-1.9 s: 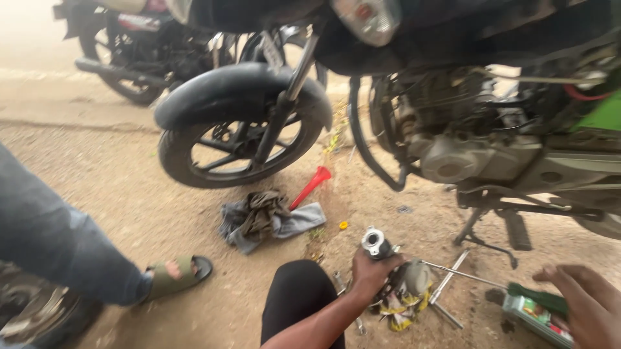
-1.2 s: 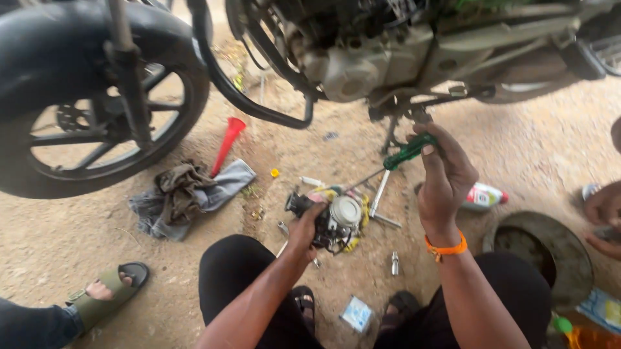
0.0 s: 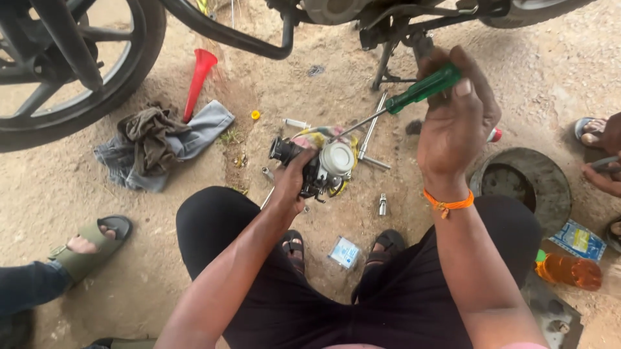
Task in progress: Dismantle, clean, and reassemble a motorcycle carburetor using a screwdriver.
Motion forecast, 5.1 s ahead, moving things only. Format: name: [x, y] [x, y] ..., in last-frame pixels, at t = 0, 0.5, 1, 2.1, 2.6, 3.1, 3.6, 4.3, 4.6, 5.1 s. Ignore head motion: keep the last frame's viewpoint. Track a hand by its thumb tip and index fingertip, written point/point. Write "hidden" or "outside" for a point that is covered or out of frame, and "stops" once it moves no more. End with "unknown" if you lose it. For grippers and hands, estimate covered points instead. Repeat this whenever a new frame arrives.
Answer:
metal carburetor with black intake and hose: [320, 165] [317, 164] [304, 148] [314, 149] [313, 151] [325, 156] [328, 167] [331, 170] [334, 170] [354, 161]
green-handled screwdriver: [393, 105] [408, 102] [384, 117] [360, 159] stops
left hand: [313, 151]/[314, 154] [313, 149]/[314, 151] [296, 135]/[295, 136] [312, 136]/[310, 138] [316, 140]/[314, 142] [320, 142]/[324, 136] [320, 156]/[334, 132] [321, 153]/[331, 138] [329, 154]/[334, 142] [338, 161]/[335, 165]
right hand: [451, 88]/[451, 62] [465, 78]/[476, 51] [392, 99]/[392, 93] [342, 110]/[345, 116] [337, 130]/[339, 125] [368, 135]/[362, 131] [367, 164]/[381, 149] [375, 165]/[351, 163] [372, 180]/[345, 170] [362, 200]/[376, 144]

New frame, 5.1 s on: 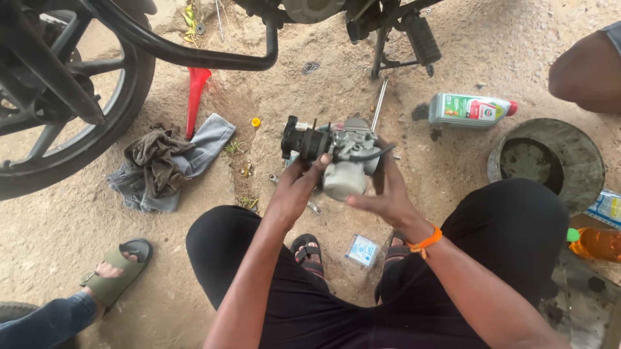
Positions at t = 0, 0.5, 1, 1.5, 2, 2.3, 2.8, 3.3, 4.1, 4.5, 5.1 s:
metal carburetor with black intake and hose: [340, 157] [323, 169] [321, 166] [332, 168] [332, 170] [331, 169] [332, 170] [332, 175] [337, 178] stops
left hand: [324, 158]/[324, 160] [301, 154]/[323, 155] [298, 157]/[313, 157] [314, 169]/[321, 158] [316, 169]/[318, 161] [317, 167]/[322, 164] [317, 167]/[319, 163] [319, 169]/[319, 166] [330, 173]/[323, 173] [330, 171]/[332, 170] [336, 173]/[332, 167]
right hand: [349, 200]/[360, 136] [330, 206]/[339, 164] [341, 210]/[346, 153] [375, 162]/[376, 151] [359, 173]/[363, 164] [359, 174]/[361, 164] [364, 168]/[359, 159] [357, 181]/[365, 169] [369, 183]/[376, 179] [368, 181]/[383, 180] [370, 181]/[386, 183]

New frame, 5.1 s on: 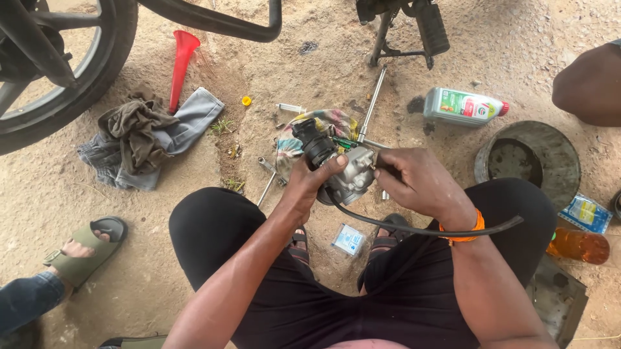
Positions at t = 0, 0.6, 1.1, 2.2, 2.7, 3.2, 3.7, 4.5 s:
metal carburetor with black intake and hose: [340, 167] [340, 166] [342, 166] [335, 160] stops
left hand: [341, 164]/[333, 156] [341, 165]/[332, 159] [344, 164]/[331, 153] [319, 150]/[320, 153] [320, 151]/[317, 152] [318, 146]/[325, 150] [325, 149]/[325, 154] [329, 144]/[333, 141]
right hand: [376, 174]/[392, 177] [377, 171]/[393, 177] [378, 175]/[383, 173] [371, 162]/[365, 152] [366, 159]/[365, 160] [366, 159]/[361, 150] [359, 162]/[357, 159] [367, 157]/[366, 153]

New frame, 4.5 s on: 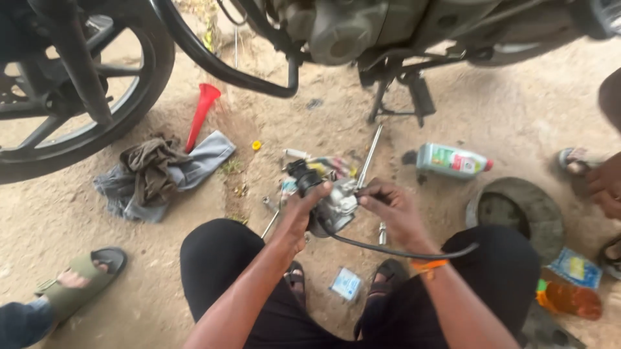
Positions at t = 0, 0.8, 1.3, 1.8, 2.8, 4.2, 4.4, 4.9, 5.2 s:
metal carburetor with black intake and hose: [328, 199] [330, 158] [324, 162] [329, 156] [337, 160] [319, 157] [318, 155] [325, 157] [327, 170]
left hand: [326, 186]/[329, 185] [322, 140]/[335, 147] [317, 144]/[320, 156] [308, 156]/[319, 162] [332, 166]/[326, 159] [301, 144]/[318, 144] [302, 141]/[322, 144] [316, 143]/[317, 142] [324, 154]/[319, 161]
right hand: [360, 199]/[358, 195] [357, 154]/[354, 150] [352, 155]/[351, 142] [362, 167]/[356, 130] [364, 153]/[345, 154] [330, 202]/[333, 189] [330, 197]/[336, 190] [388, 129]/[390, 119] [358, 158]/[360, 145]

